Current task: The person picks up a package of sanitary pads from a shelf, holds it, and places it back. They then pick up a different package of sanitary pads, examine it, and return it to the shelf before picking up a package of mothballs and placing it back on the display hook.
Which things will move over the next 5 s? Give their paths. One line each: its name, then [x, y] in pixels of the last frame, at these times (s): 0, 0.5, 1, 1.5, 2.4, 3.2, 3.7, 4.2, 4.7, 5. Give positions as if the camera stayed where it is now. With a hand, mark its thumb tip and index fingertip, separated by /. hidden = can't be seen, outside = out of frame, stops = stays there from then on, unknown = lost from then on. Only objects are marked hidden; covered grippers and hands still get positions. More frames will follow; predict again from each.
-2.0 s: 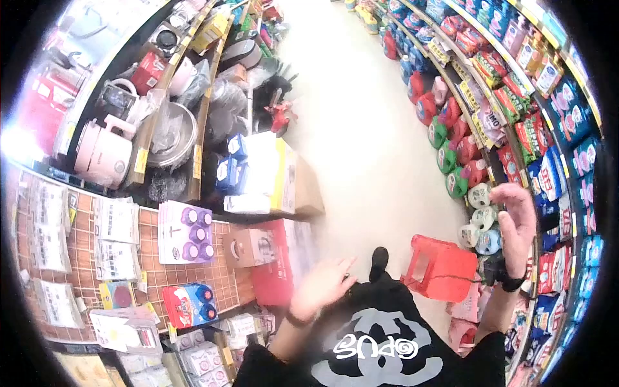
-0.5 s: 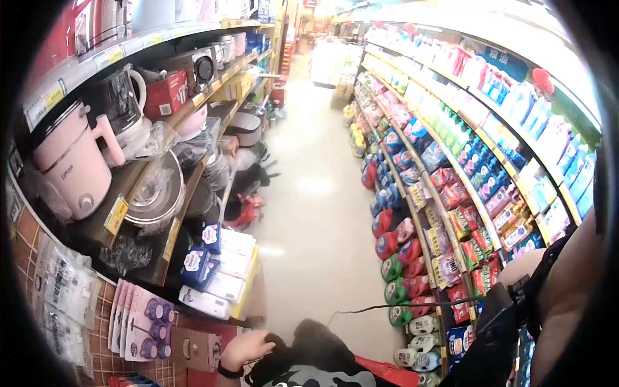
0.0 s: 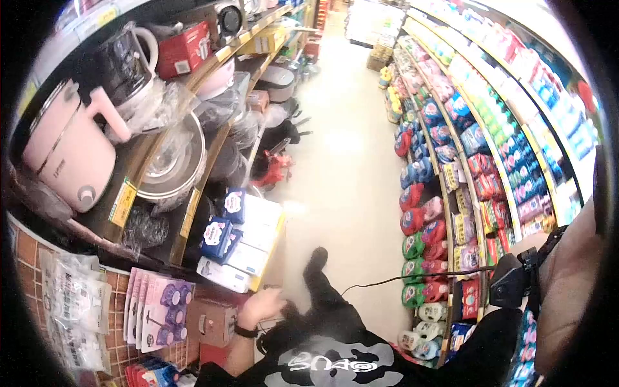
left hand: [286, 303]/[281, 290] [238, 270]/[229, 275] [235, 259]/[224, 271] [231, 259]/[223, 270] [232, 258]/[223, 269] [232, 258]/[223, 269] [230, 257]/[222, 268] [232, 257]/[223, 268] [232, 256]/[223, 266] [228, 254]/[223, 267]
right hand: [584, 175]/[592, 160] [290, 165]/[288, 158] [259, 199]/[263, 204] stops

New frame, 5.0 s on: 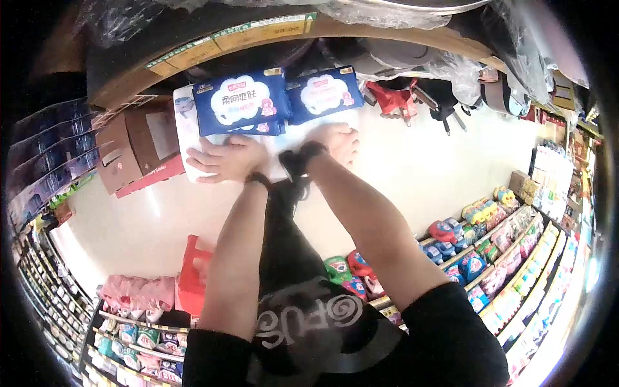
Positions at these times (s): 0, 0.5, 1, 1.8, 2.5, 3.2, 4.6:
dark blue sanitary pad package: [241, 102] [241, 102] [241, 102] [241, 102] [245, 103] [261, 165] [225, 342]
left hand: [224, 135]/[199, 137] [227, 139]/[200, 138] [227, 139]/[200, 139] [231, 133]/[211, 131] [245, 134]/[247, 84] [280, 194]/[251, 160] [235, 368]/[217, 369]
right hand: [347, 131]/[347, 136] [348, 130]/[346, 136] [347, 130]/[348, 135] [357, 132]/[356, 137] [355, 131]/[356, 136] [356, 130]/[356, 133] [223, 348]/[210, 328]

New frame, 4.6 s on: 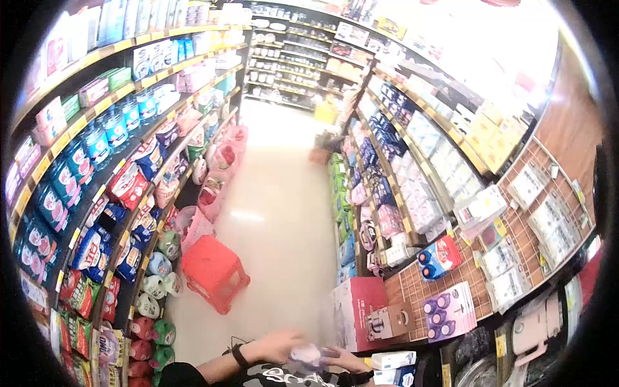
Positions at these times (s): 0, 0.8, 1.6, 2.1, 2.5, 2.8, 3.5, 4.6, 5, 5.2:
dark blue sanitary pad package: [309, 356] [335, 312] [366, 297] [362, 284] [343, 273] [325, 232] [273, 229] [324, 196] [313, 171] [309, 156]
left hand: [295, 359]/[307, 346] [330, 308]/[341, 295] [373, 286]/[379, 274] [366, 273]/[373, 258] [346, 262]/[347, 250] [322, 225]/[323, 215] [262, 227]/[256, 221] [315, 183]/[319, 184] [303, 164]/[305, 161] [299, 152]/[299, 149]
right hand: [320, 359]/[320, 348] [350, 322]/[345, 320] [376, 298]/[370, 305] [372, 283]/[370, 292] [355, 273]/[349, 267] [335, 241]/[333, 229] [288, 223]/[287, 225] [339, 196]/[339, 203] [330, 168]/[329, 172] [326, 151]/[326, 153]

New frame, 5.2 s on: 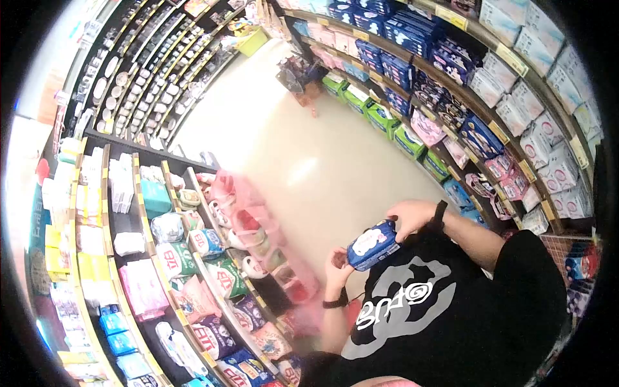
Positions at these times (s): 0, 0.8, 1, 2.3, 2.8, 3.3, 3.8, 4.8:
dark blue sanitary pad package: [372, 244] [329, 212] [326, 190] [317, 77] [298, 59] [304, 44] [327, 8] hidden
left hand: [356, 262]/[346, 252] [313, 231]/[304, 220] [308, 207]/[298, 200] [299, 86]/[300, 76] [279, 67]/[288, 58] [285, 48]/[291, 41] [305, 6]/[314, 2] [328, 2]/outside
right hand: [402, 240]/[396, 223] [350, 201]/[348, 190] [348, 183]/[341, 171] [331, 67]/[336, 66] [308, 45]/[314, 49] [315, 34]/[323, 38] [343, 2]/[345, 4] [349, 0]/[352, 6]

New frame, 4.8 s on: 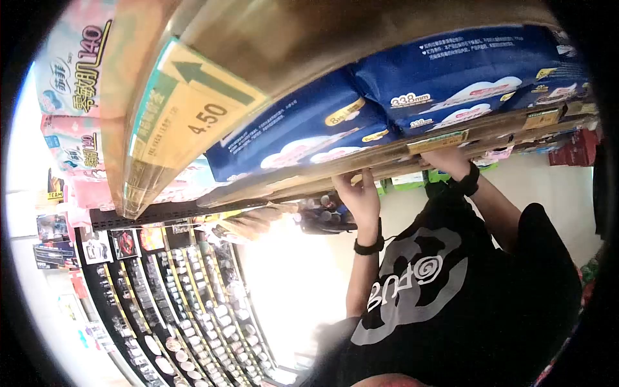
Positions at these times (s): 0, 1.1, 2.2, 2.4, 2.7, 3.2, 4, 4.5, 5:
left hand: [366, 167]/[347, 158] [389, 263]/[382, 256] [395, 309]/[391, 305] [392, 318]/[390, 313] [383, 309]/[382, 305] [340, 313]/[340, 310] [303, 344]/[301, 339] [293, 383]/[291, 381] outside
right hand: [408, 140]/[412, 142] [400, 247]/[397, 234] [357, 210]/[349, 193] [357, 208]/[350, 192] [352, 199]/[350, 185] [306, 242]/[302, 238] [327, 345]/[323, 348] outside outside

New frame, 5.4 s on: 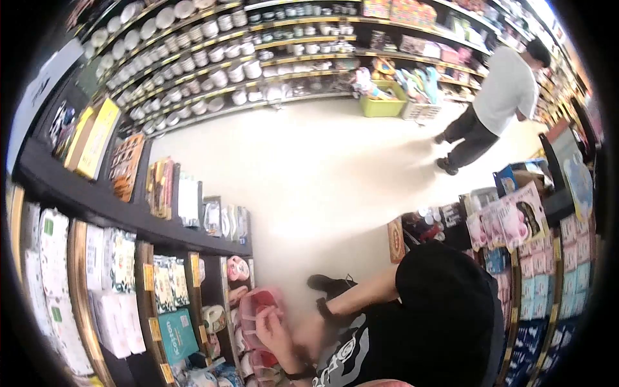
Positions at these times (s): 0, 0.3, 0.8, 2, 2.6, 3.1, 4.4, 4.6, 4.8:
left hand: [272, 315]/[273, 310] [273, 363]/[271, 358] outside outside outside outside outside outside outside
right hand: [319, 360]/[309, 352] [326, 375]/[319, 375] outside outside outside outside outside outside outside

